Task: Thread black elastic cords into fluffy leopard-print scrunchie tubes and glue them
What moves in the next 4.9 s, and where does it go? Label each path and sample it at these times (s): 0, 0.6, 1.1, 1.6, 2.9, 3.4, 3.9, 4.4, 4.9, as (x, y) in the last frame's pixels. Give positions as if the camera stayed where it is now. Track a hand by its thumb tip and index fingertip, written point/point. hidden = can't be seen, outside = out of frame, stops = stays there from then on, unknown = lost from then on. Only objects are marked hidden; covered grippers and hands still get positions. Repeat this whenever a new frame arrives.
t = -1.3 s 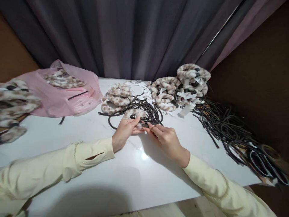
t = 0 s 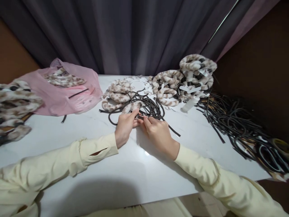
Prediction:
right hand: (142, 121)/(144, 122) (146, 120)/(147, 126) (144, 120)/(150, 129) (146, 119)/(150, 127) (145, 117)/(149, 124) (146, 116)/(151, 124) (147, 117)/(152, 125) (146, 119)/(149, 126) (145, 120)/(150, 126)

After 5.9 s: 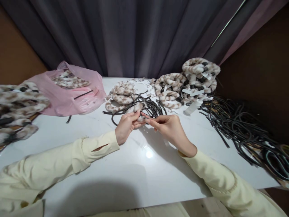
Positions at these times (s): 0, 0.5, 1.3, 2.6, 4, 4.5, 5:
fluffy leopard-print scrunchie: (135, 108) (136, 108) (133, 108) (135, 107) (138, 106) (140, 105) (148, 117)
pink thread snips: (148, 117) (149, 120) (143, 117) (149, 117) (146, 115) (161, 114) (179, 129)
left hand: (142, 110)/(145, 115) (142, 111)/(146, 115) (140, 107)/(142, 111) (141, 107)/(143, 113) (140, 106)/(142, 108) (139, 107)/(144, 110) (136, 123)/(143, 124)
right hand: (146, 119)/(151, 128) (147, 120)/(148, 129) (144, 119)/(144, 122) (148, 117)/(153, 125) (143, 115)/(145, 119) (157, 114)/(164, 119) (177, 130)/(182, 133)

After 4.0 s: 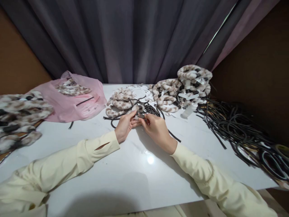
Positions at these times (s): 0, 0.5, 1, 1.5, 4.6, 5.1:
fluffy leopard-print scrunchie: (136, 110) (138, 110) (146, 121) (140, 121) hidden hidden
pink thread snips: (144, 119) (158, 118) (176, 132) (182, 137) stops
left hand: (138, 111)/(140, 113) (137, 111)/(142, 115) (135, 127)/(142, 128) (132, 135)/(138, 133) outside (60, 165)/(81, 153)
right hand: (141, 119)/(144, 122) (154, 118)/(161, 123) (174, 133)/(179, 136) (146, 139)/(142, 138) unknown

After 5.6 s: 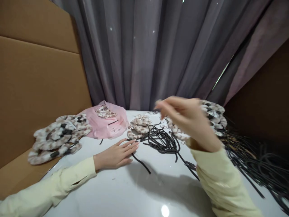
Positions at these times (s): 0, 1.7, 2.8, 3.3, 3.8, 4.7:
pink thread snips: (201, 171) (201, 171) (219, 164) (223, 169) (221, 154) (221, 154)
fluffy leopard-print scrunchie: hidden (142, 120) (142, 120) (141, 122) (149, 115) (164, 139)
left hand: (131, 162)/(140, 148) (130, 162)/(140, 150) (132, 155)/(138, 141) (139, 118)/(137, 117) (147, 112)/(149, 113) (167, 140)/(164, 147)
right hand: (156, 112)/(154, 111) (213, 136)/(204, 142) (226, 174)/(222, 168) (230, 179)/(230, 177) (232, 165)/(229, 157) (165, 147)/(165, 141)

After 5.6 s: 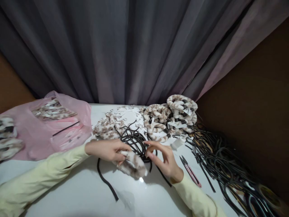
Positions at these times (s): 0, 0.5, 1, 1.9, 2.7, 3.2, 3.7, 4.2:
fluffy leopard-print scrunchie: (133, 164) (106, 126) (112, 125) (112, 129) (133, 168) (129, 148) (128, 154) (129, 154)
black elastic cord: hidden (130, 138) (137, 134) (154, 126) (154, 137) (170, 137) (142, 144) (141, 144)
left hand: (126, 164)/(131, 165) (92, 116)/(99, 117) (125, 128)/(130, 122) (120, 121)/(124, 123) (154, 158)/(152, 157) (144, 130)/(148, 136) (146, 129)/(144, 149) (148, 152)/(149, 154)
right hand: (150, 152)/(144, 142) (134, 137)/(133, 139) (140, 135)/(137, 134) (167, 101)/(166, 96) (155, 100)/(153, 104) (154, 116)/(156, 117) (147, 141)/(144, 151) (147, 142)/(143, 149)

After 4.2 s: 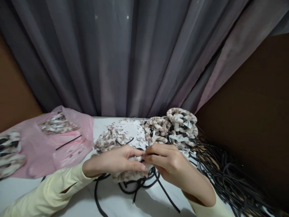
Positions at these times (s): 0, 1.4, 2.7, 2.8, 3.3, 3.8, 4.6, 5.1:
fluffy leopard-print scrunchie: (130, 171) (149, 168) (141, 152) (141, 151) (144, 161) (148, 163) (149, 168) (147, 160)
black elastic cord: (143, 160) (144, 165) (137, 147) (138, 149) (144, 155) (146, 160) (144, 156) (146, 151)
left hand: (149, 168)/(151, 171) (133, 171)/(145, 163) (135, 142)/(135, 138) (132, 145)/(134, 139) (131, 161)/(140, 161) (130, 163)/(149, 155) (145, 171)/(143, 175) (137, 159)/(141, 162)
right hand: (149, 158)/(145, 165) (143, 156)/(142, 165) (138, 151)/(143, 164) (139, 153)/(146, 164) (151, 157)/(149, 164) (148, 150)/(147, 160) (149, 165)/(147, 163) (153, 157)/(149, 158)

